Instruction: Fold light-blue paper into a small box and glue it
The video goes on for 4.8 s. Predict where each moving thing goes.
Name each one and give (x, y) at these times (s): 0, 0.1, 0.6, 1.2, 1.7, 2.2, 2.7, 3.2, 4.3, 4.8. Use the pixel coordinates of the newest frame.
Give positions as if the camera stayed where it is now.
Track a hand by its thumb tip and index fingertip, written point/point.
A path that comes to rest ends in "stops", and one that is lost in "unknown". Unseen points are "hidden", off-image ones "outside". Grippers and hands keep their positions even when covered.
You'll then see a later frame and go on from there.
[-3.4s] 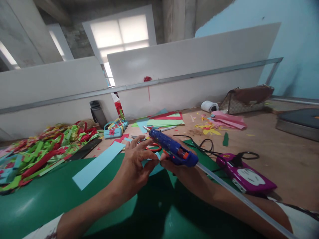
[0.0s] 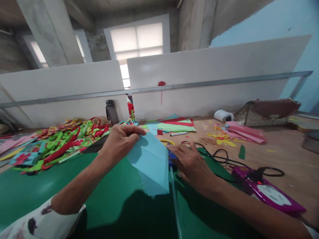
folded light-blue paper: (152, 161) (152, 160) (153, 159) (166, 177) (167, 183) (164, 184) (169, 182) (172, 184) (175, 180) (174, 179)
left hand: (139, 137)/(146, 137) (138, 138)/(145, 137) (144, 140)/(145, 143) (154, 156)/(153, 163) (158, 165)/(168, 163) (159, 157)/(170, 160) (164, 158)/(166, 167) (164, 167)/(172, 166) (168, 177)/(177, 176) (165, 175)/(174, 173)
right hand: (176, 158)/(164, 148) (176, 156)/(165, 146) (180, 152)/(173, 142) (170, 171)/(177, 163) (175, 173)/(173, 177) (178, 179)/(175, 181) (176, 173)/(173, 169) (180, 176)/(176, 176) (180, 173)/(179, 175) (183, 173)/(178, 174)

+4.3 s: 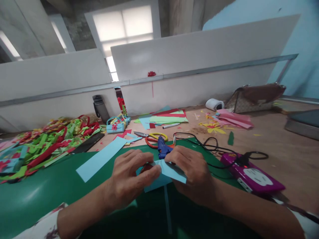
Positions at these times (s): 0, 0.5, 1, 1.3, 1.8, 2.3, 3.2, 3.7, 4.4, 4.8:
left hand: (152, 173)/(162, 171) (150, 170)/(160, 168) (149, 170)/(157, 166) (152, 167)/(158, 164) (153, 163)/(157, 156) (154, 161)/(157, 158) (152, 160)/(156, 155) (153, 163)/(158, 157) (151, 162)/(157, 166) (152, 164)/(157, 170)
right hand: (167, 167)/(166, 168) (170, 167)/(164, 168) (170, 166)/(162, 166) (169, 165)/(161, 165) (167, 164)/(161, 165) (168, 163)/(167, 169) (165, 173)/(163, 169) (173, 172)/(169, 176) (163, 186)/(164, 179) (167, 168)/(165, 166)

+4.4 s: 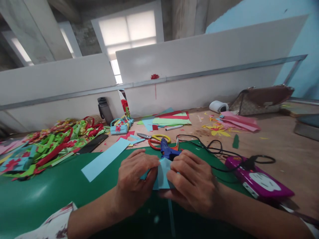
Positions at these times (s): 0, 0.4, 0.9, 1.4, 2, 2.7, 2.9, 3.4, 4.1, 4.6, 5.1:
folded light-blue paper: (162, 175) (165, 178) (167, 181) (168, 183) (166, 183) (165, 183) (162, 183) (161, 182) (165, 183) (166, 180) (169, 180)
left hand: (155, 164)/(161, 167) (156, 165)/(161, 171) (158, 166)/(163, 171) (159, 167)/(166, 168) (156, 164)/(163, 163) (158, 161)/(164, 162) (157, 160)/(163, 155) (157, 163)/(162, 153) (165, 173)/(167, 159) (159, 165)/(163, 157) (158, 168)/(164, 172)
right hand: (166, 187)/(168, 180) (170, 170)/(168, 168) (171, 169)/(166, 171) (170, 169)/(166, 172) (169, 169)/(166, 175) (171, 171)/(167, 176) (171, 170)/(166, 177) (172, 171)/(166, 178) (170, 170)/(167, 177) (169, 168)/(167, 168) (169, 167)/(171, 172)

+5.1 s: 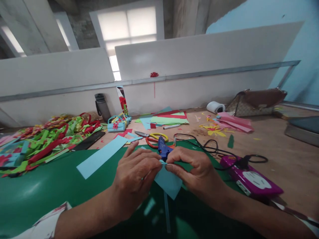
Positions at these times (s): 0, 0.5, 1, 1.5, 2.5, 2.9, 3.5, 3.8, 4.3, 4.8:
folded light-blue paper: (166, 177) (165, 175) (165, 175) (164, 176) (163, 175) (164, 175) (161, 171) stops
left hand: (156, 166)/(162, 170) (159, 164)/(161, 169) (161, 165)/(162, 177) (159, 165)/(164, 163) (156, 163)/(159, 172) (158, 163)/(163, 170) (151, 163)/(156, 164) (157, 162)/(162, 164) (153, 160)/(158, 145) (158, 165)/(156, 166)
right hand: (167, 164)/(169, 170) (170, 163)/(168, 171) (167, 165)/(169, 171) (165, 165)/(165, 169) (170, 162)/(169, 170) (168, 163)/(165, 171) (171, 160)/(169, 167) (170, 161)/(167, 168) (171, 156)/(169, 163) (171, 159)/(168, 165)

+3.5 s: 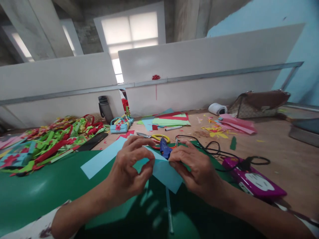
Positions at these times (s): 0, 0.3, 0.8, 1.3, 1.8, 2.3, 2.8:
blue hot glue gun: (165, 149) (165, 149) (165, 149) (165, 149) (165, 149) (164, 150) (174, 133)
folded light-blue paper: (163, 171) (163, 168) (164, 168) (165, 169) (143, 138) (143, 140) (121, 132)
left hand: (154, 163)/(158, 164) (159, 162)/(164, 164) (155, 160)/(160, 145) (161, 165)/(159, 167) (139, 138)/(139, 141) (141, 141)/(142, 145) (132, 145)/(135, 147)
right hand: (173, 160)/(171, 168) (172, 162)/(169, 168) (173, 156)/(171, 163) (173, 159)/(170, 165) (173, 146)/(169, 139) (179, 158)/(168, 147) (176, 149)/(180, 154)

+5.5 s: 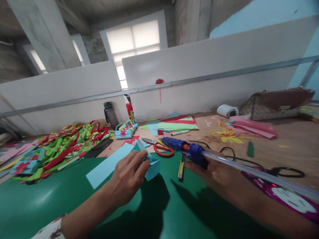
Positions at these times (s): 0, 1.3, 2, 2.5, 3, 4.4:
blue hot glue gun: (187, 149) (176, 157) stops
folded light-blue paper: (148, 161) (163, 180) (168, 180) stops
left hand: (145, 167)/(149, 166) (158, 174)/(157, 179) (165, 177)/(170, 182) (167, 180)/(172, 186) (167, 179)/(173, 184) (165, 179)/(171, 186)
right hand: (186, 161)/(180, 150) (171, 174)/(169, 170) (170, 178)/(170, 183) (171, 180)/(171, 187) (173, 177)/(172, 183) (176, 179)/(172, 185)

